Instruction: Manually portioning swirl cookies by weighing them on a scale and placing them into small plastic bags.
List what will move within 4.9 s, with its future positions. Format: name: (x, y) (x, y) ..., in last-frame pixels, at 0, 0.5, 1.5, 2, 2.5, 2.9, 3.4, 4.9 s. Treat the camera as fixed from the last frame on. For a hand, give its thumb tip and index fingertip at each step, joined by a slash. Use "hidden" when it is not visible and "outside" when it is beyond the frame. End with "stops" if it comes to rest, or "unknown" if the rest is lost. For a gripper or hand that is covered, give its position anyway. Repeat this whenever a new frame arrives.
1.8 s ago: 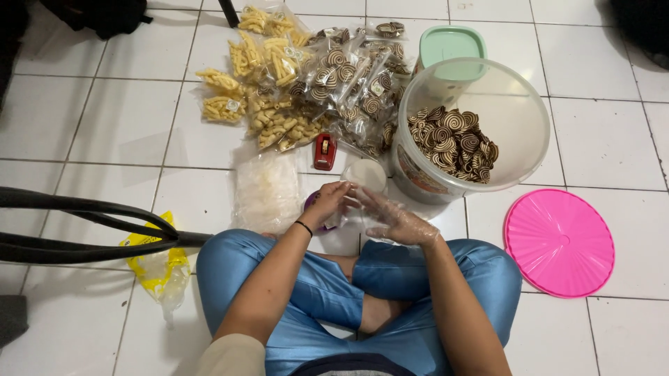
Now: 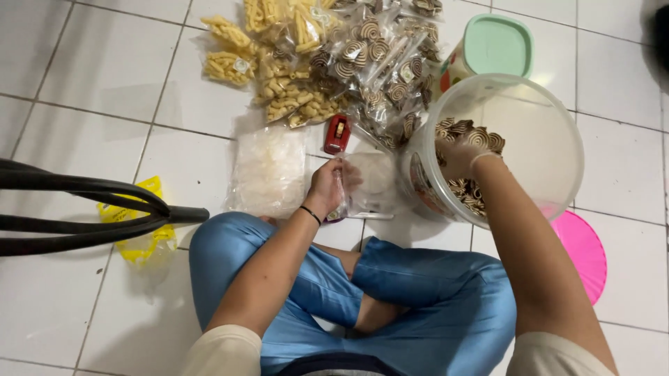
small clear plastic bag: (362, 183) (360, 182) (366, 178) (375, 158) (359, 142) (361, 138) (373, 155) (371, 163)
handful of swirl cookies: hidden hidden (408, 176) (357, 166) (339, 154) (341, 152) (363, 163) (361, 176)
left hand: (343, 161)/(343, 161) (338, 160)/(342, 162) (340, 158)/(340, 158) (347, 146)/(353, 146) (335, 142)/(335, 134) (332, 135)/(340, 129) (357, 156)/(353, 143) (372, 172)/(364, 163)
right hand: (473, 141)/(455, 155) (462, 191)/(447, 178) (418, 193)/(409, 170) (423, 141)/(420, 127) (434, 174)/(446, 155) (386, 191)/(411, 170) (400, 159)/(395, 151) (379, 182)/(382, 170)

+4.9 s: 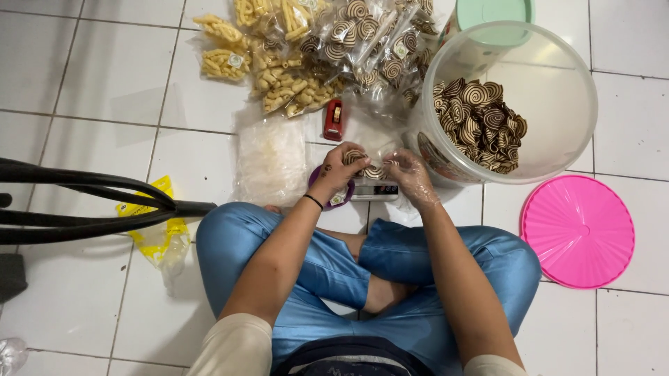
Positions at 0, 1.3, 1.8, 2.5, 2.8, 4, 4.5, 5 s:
small clear plastic bag: (371, 151) (378, 162) (376, 162) (374, 164) (376, 170) (385, 150) (378, 149) (378, 149)
handful of swirl cookies: (363, 165) (373, 176) (372, 173) (372, 176) (373, 186) (379, 158) (374, 157) (374, 157)
left hand: (372, 160)/(365, 152) (362, 158)/(363, 155) (360, 157)/(361, 157) (359, 145)/(355, 134) (369, 144)/(350, 118) (361, 172)/(354, 143) (341, 161)/(344, 154) (342, 168)/(336, 168)
right hand: (380, 169)/(383, 157) (407, 143)/(413, 141) (407, 143)/(406, 147) (395, 152)/(403, 150) (377, 168)/(381, 162) (401, 148)/(401, 147) (407, 162)/(412, 157) (388, 168)/(402, 172)

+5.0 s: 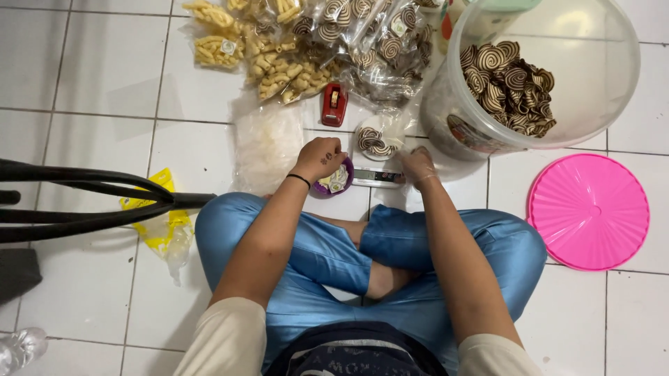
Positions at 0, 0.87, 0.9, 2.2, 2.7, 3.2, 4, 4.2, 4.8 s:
small clear plastic bag: (382, 134) (382, 134) (382, 134) (370, 152) (390, 162) (411, 169) (416, 149) (416, 151) (412, 146)
handful of swirl cookies: (375, 143) (375, 143) (375, 143) (358, 161) (378, 167) (402, 174) (410, 153) (412, 147) (407, 143)
left hand: (343, 154)/(337, 155) (345, 153)/(340, 155) (345, 154)/(340, 155) (357, 137)/(351, 134) (387, 152)/(373, 158) (390, 147)/(389, 162) (406, 120)/(406, 135) (403, 130)/(404, 143) (402, 125)/(404, 138)
right hand: (391, 152)/(407, 156) (404, 127)/(420, 121) (404, 128)/(420, 120) (405, 160)/(396, 148) (399, 176)/(408, 178) (436, 150)/(443, 158) (455, 110)/(466, 84) (447, 128)/(453, 93) (446, 122)/(453, 126)

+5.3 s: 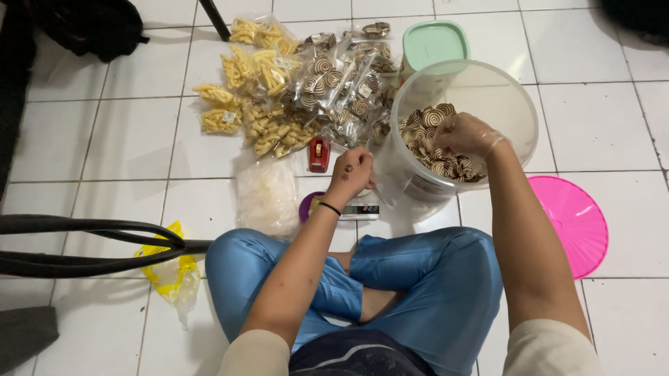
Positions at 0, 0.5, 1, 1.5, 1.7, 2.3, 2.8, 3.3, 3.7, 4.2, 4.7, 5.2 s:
small clear plastic bag: (384, 180) (383, 177) (379, 169) (377, 168) (377, 166) (382, 167) (373, 155) (352, 144) (343, 167) (353, 168) stops
handful of swirl cookies: hidden hidden hidden hidden hidden (372, 184) (366, 165) (354, 168) (338, 181) (346, 176) stops
swirl cookie piece: hidden hidden hidden hidden (420, 116) (406, 138) hidden hidden hidden hidden hidden hidden
left hand: (370, 157)/(375, 169) (370, 159)/(375, 171) (368, 155)/(371, 166) (367, 151)/(371, 163) (365, 146)/(370, 158) (365, 145)/(371, 158) (351, 142)/(355, 150) (337, 152)/(316, 133) (321, 169)/(326, 168) (321, 178)/(324, 178) stops
right hand: (436, 145)/(436, 145) (412, 170)/(410, 142) (404, 167)/(408, 153) (420, 152)/(425, 156) (422, 126)/(417, 118) (410, 147)/(394, 138) (418, 161)/(408, 138) (361, 151)/(359, 150) (355, 171)/(353, 167) (368, 168)/(376, 158) (377, 183)/(381, 175) (376, 180)/(382, 166)

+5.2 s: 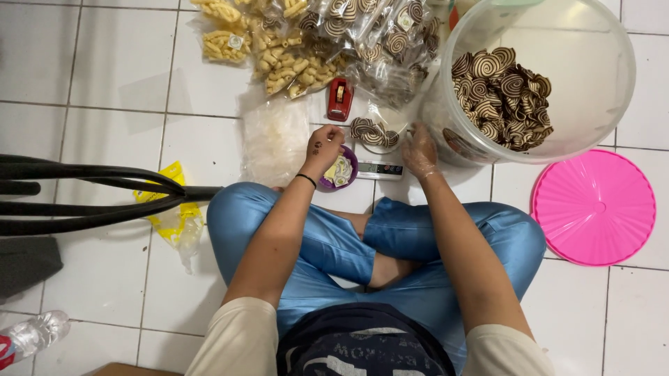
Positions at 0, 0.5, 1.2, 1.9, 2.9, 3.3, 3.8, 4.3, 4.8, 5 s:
small clear plastic bag: (379, 123) (379, 123) (338, 136) (374, 153) (343, 132) (305, 114) (316, 125) (321, 126) (326, 131) (326, 132)
handful of swirl cookies: (372, 133) (372, 133) (336, 147) hidden (331, 137) (292, 119) (298, 120) (301, 121) (308, 125) (308, 122)
small paper label: hidden hidden hidden hidden hidden hidden hidden (361, 153) (323, 131) hidden
left hand: (341, 135)/(344, 134) (347, 144)/(350, 142) (324, 119)/(335, 116) (374, 146)/(368, 151) (298, 104)/(322, 126) (272, 99)/(292, 107) (281, 102)/(296, 117) (290, 105)/(303, 120) stops
right hand: (404, 141)/(412, 125) (394, 134)/(399, 116) (390, 161)/(371, 154) (387, 158)/(390, 159) (371, 114)/(379, 126) (354, 139)/(354, 141) (332, 166)/(335, 157) (361, 147)/(361, 140) (334, 135)/(334, 131) (321, 134)/(321, 131)

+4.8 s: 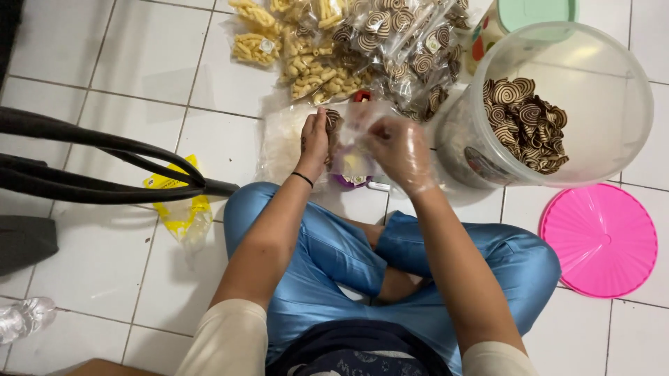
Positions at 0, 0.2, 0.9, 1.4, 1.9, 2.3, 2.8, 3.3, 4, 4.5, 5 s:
small clear plastic bag: (348, 136) (348, 136) (352, 155) (388, 155) (394, 168) (396, 169) (396, 165) (396, 169) (395, 162) stops
handful of swirl cookies: (332, 127) (333, 125) (344, 178) (385, 171) (389, 184) (391, 187) (391, 183) (396, 183) (393, 173) (397, 176) (400, 176)
left hand: (322, 109)/(329, 125) (322, 108)/(329, 125) (362, 139)/(370, 158) (376, 145)/(380, 147) (381, 156)/(386, 156) (380, 152)/(386, 154) (378, 147)/(386, 148) (376, 139)/(385, 137) (374, 145)/(381, 142) (379, 149)/(381, 134) (380, 147)/(383, 142)
right hand: (363, 139)/(364, 134) (348, 137)/(348, 134) (370, 153)/(372, 117) (406, 147)/(417, 153) (416, 155)/(415, 159) (413, 162)/(413, 164) (422, 159)/(421, 155) (423, 158)/(421, 154) (429, 155)/(424, 149) (421, 161)/(430, 140) (428, 152)/(430, 150)

